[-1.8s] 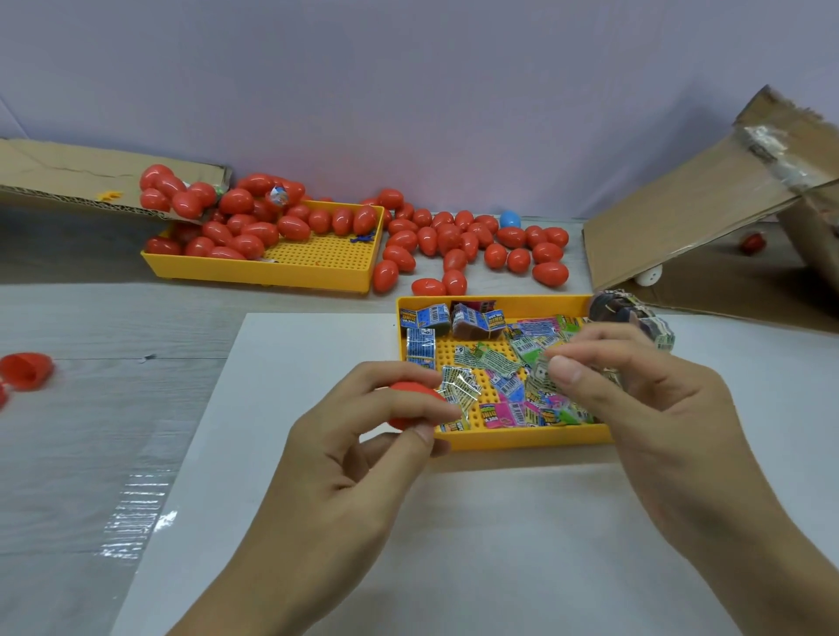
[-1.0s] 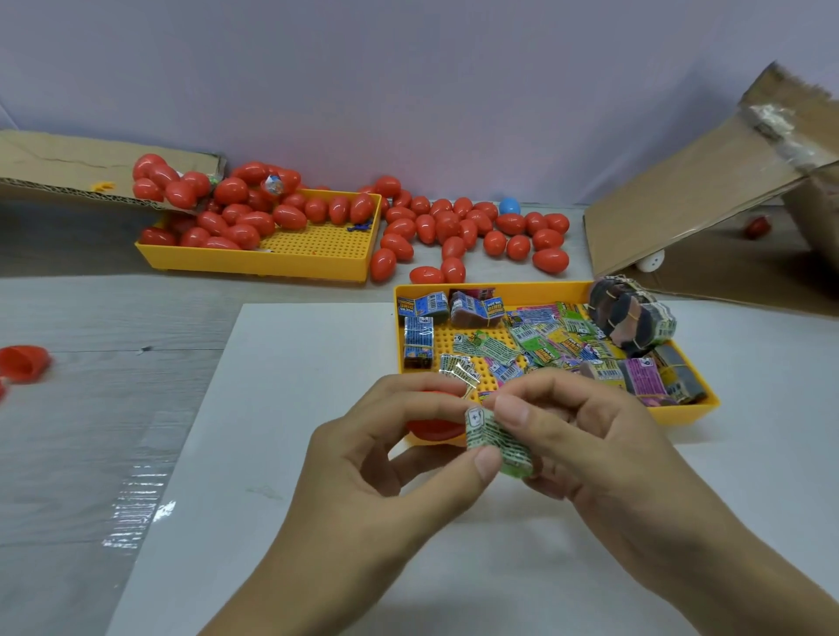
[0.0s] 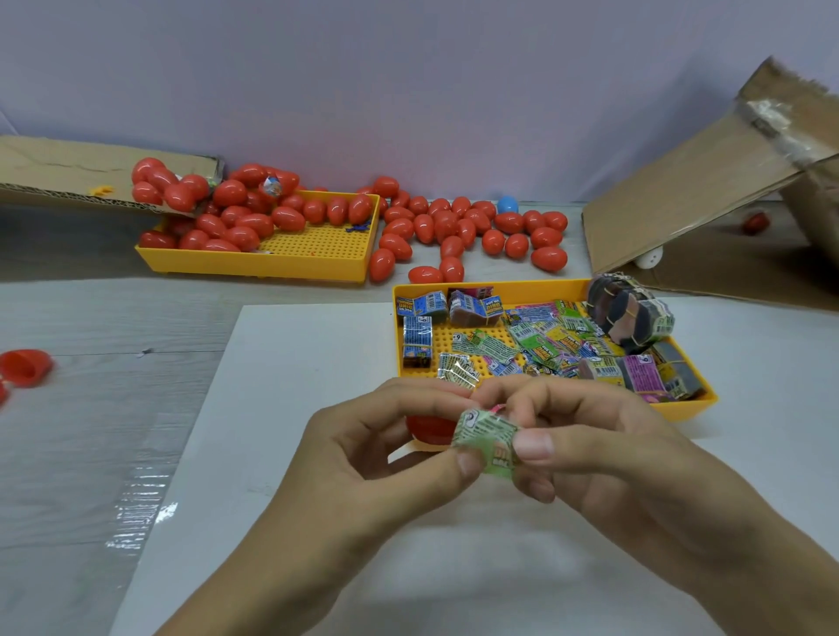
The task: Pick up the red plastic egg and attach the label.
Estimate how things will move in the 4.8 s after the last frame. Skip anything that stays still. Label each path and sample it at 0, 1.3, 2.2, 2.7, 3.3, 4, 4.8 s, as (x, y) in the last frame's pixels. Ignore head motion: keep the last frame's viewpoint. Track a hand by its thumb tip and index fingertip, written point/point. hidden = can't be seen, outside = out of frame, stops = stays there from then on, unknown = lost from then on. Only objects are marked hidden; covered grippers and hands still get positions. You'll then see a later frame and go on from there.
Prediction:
red plastic egg: (431, 426) (443, 452) (407, 407) (403, 404) (405, 404) (424, 416) (436, 411)
green printed sleeve label: (486, 442) (490, 479) (466, 414) (461, 432) (461, 440) (493, 417) (490, 409)
left hand: (477, 470)/(483, 427) (495, 485)/(494, 488) (471, 441)/(462, 444) (472, 448)/(454, 436) (480, 450)/(469, 440) (475, 449)/(483, 448) (464, 449)/(465, 374)
right hand: (532, 477)/(524, 464) (500, 455)/(482, 438) (499, 432)/(497, 426) (492, 441)/(464, 407) (472, 464)/(473, 458) (515, 447)/(512, 470) (507, 446)/(495, 430)

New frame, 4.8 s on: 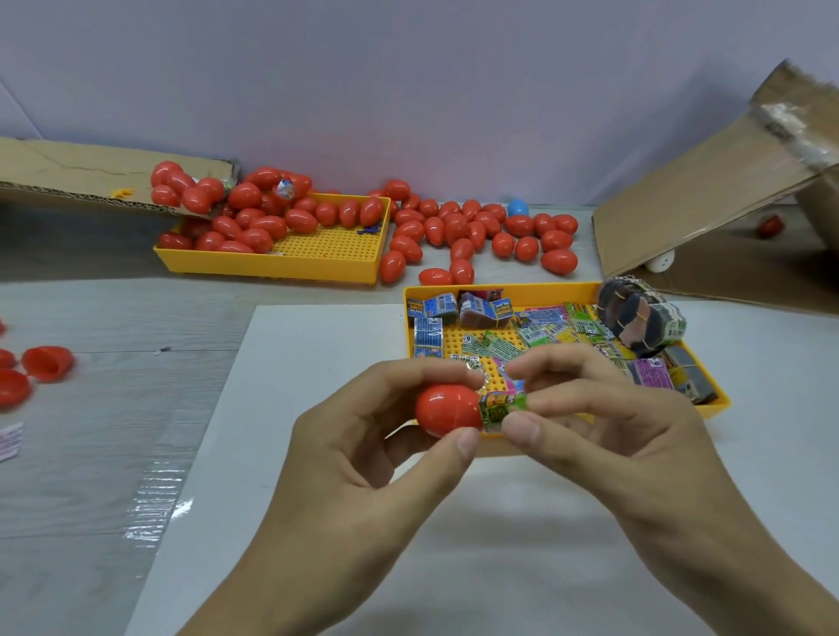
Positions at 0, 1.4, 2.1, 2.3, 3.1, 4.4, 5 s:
red plastic egg: (448, 410) (445, 409) (456, 424) (453, 426) (455, 420) (483, 419) (486, 417)
green printed sleeve label: (502, 409) (500, 408) (498, 415) (493, 418) (492, 416) (513, 445) (510, 445)
left hand: (476, 448)/(477, 374) (475, 436)/(469, 369) (491, 448)/(487, 383) (483, 446)/(486, 382) (473, 435)/(472, 356) (494, 447)/(482, 355) (486, 438)/(490, 355)
right hand: (520, 445)/(507, 429) (486, 453)/(501, 447) (485, 477)/(508, 450) (485, 463)/(506, 450) (504, 418)/(492, 429) (515, 427)/(475, 409) (497, 415)/(474, 407)

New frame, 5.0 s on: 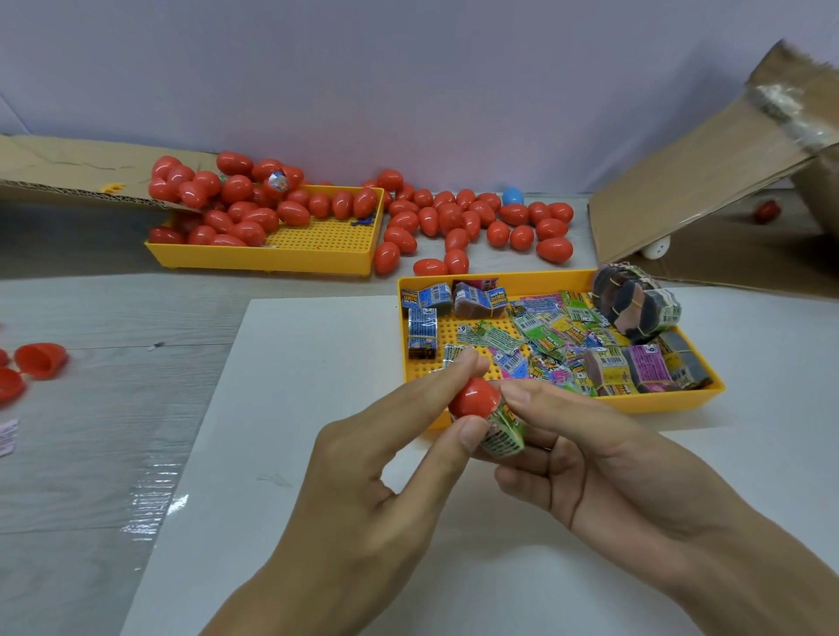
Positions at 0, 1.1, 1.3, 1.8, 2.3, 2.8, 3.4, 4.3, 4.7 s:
red plastic egg: (478, 404) (456, 401) (471, 410) (467, 411) (469, 413) (461, 411) (448, 412) (484, 427) (485, 419)
green printed sleeve label: (502, 431) (488, 395) (503, 406) (500, 405) (501, 397) (497, 404) (485, 404) (516, 441) (516, 423)
left hand: (478, 424)/(482, 342) (472, 428)/(458, 375) (488, 440)/(469, 383) (486, 440)/(476, 387) (487, 441)/(473, 388) (484, 436)/(470, 385) (485, 434)/(461, 385) (498, 450)/(483, 376) (504, 447)/(479, 369)
right hand: (489, 402)/(467, 395) (500, 416)/(485, 417) (518, 401)/(466, 414) (514, 407)/(468, 407) (518, 395)/(463, 396) (519, 398)/(466, 401) (476, 458)/(490, 429) (506, 424)/(498, 405) (525, 408)/(492, 393)

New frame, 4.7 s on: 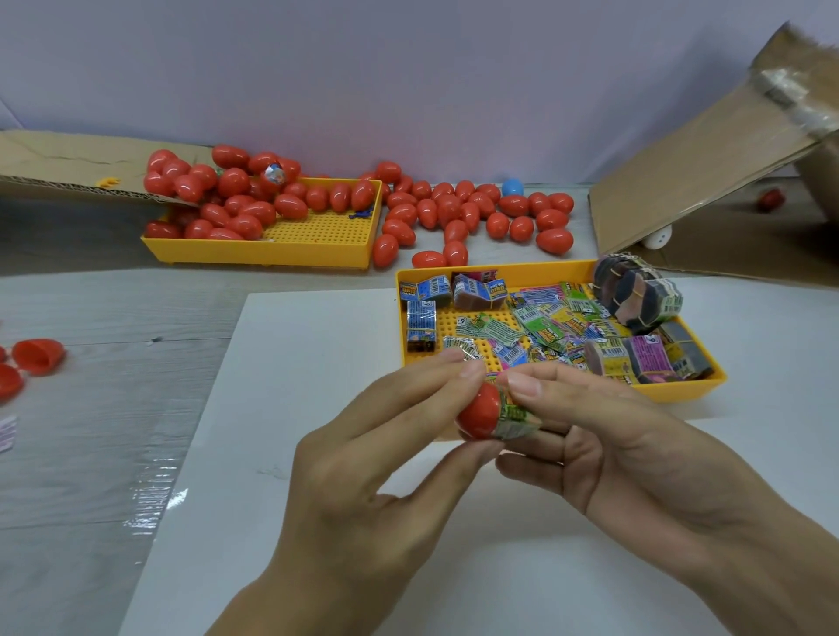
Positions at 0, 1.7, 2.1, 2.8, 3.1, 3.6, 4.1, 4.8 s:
red plastic egg: (484, 410) (495, 418) (488, 419) (492, 426) (493, 424) (497, 417) (479, 422) (467, 386)
green printed sleeve label: (515, 414) (516, 434) (509, 440) (509, 439) (508, 435) (491, 421) (493, 418) (475, 385)
left hand: (503, 439)/(477, 360) (569, 557)/(559, 477) (492, 436)/(492, 381) (495, 446)/(488, 372) (498, 446)/(494, 376) (486, 429)/(484, 411) (491, 454)/(459, 332) (476, 415)/(469, 353)
right hand: (524, 399)/(490, 384) (511, 390)/(459, 399) (504, 403)/(464, 412) (501, 406)/(466, 410) (498, 403)/(465, 407) (464, 456)/(499, 310) (502, 371)/(464, 411) (488, 392)/(481, 356)

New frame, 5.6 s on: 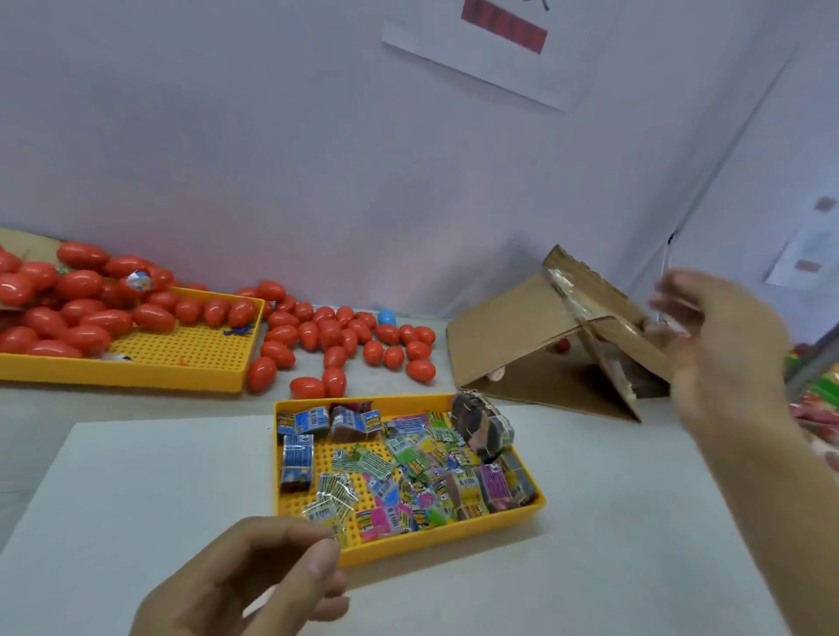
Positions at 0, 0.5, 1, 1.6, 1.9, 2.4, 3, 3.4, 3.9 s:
red plastic egg: (153, 317) (153, 317) (226, 396) (347, 526) (346, 532) (350, 531) (349, 529) (344, 520) (251, 460)
left hand: (322, 561)/(336, 580) (200, 419)/(204, 404) (160, 313)/(165, 310) (392, 565)/(372, 488) (380, 584)/(354, 507) (329, 546)/(354, 528) (332, 548)/(344, 511) (347, 584)/(340, 494) (280, 501)/(246, 450)
right hand: (676, 282)/(670, 274) (314, 573)/(305, 573) (322, 575)/(303, 585) (396, 491)/(371, 562) (386, 525)/(372, 590) (384, 542)/(363, 561) (357, 570)/(348, 506) (368, 555)/(354, 501) (367, 592)/(359, 507)

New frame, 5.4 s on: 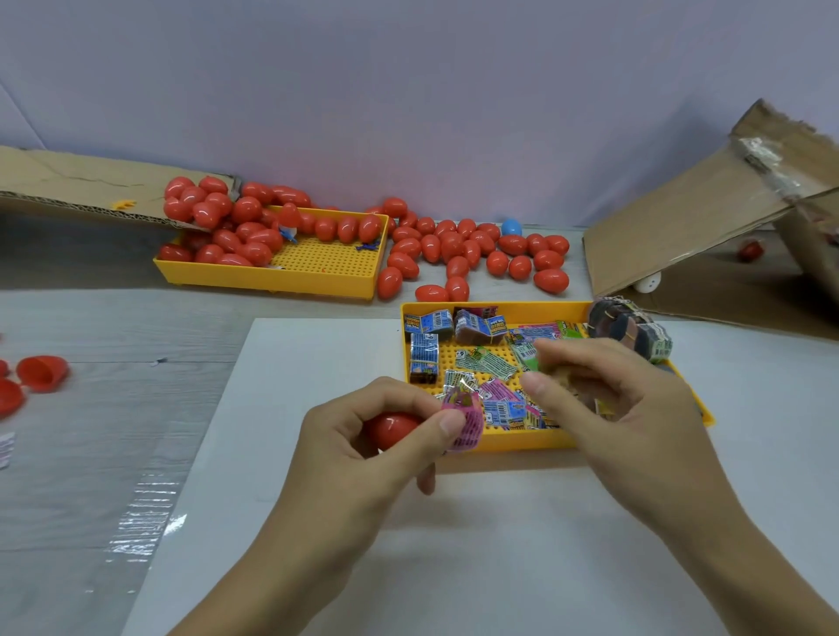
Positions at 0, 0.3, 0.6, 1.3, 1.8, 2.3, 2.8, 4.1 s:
red plastic egg: (395, 431) (398, 433) (402, 436) (401, 446) (436, 416) (452, 421) (452, 418) (443, 415)
pink printed sleeve label: (463, 426) (471, 422) (474, 416) (475, 432) (489, 407) (493, 412) (495, 402) (482, 408)
left hand: (464, 426)/(453, 428) (479, 446)/(458, 442) (482, 454)/(463, 450) (479, 436)/(470, 439) (481, 436)/(438, 361) (491, 455)/(483, 397) (485, 451)/(479, 390) (471, 441)/(461, 357)
right hand: (532, 383)/(528, 340) (503, 426)/(481, 376) (499, 458)/(483, 436) (493, 446)/(472, 447) (490, 440)/(479, 427) (499, 444)/(492, 435) (517, 446)/(500, 439) (511, 438)/(492, 460)

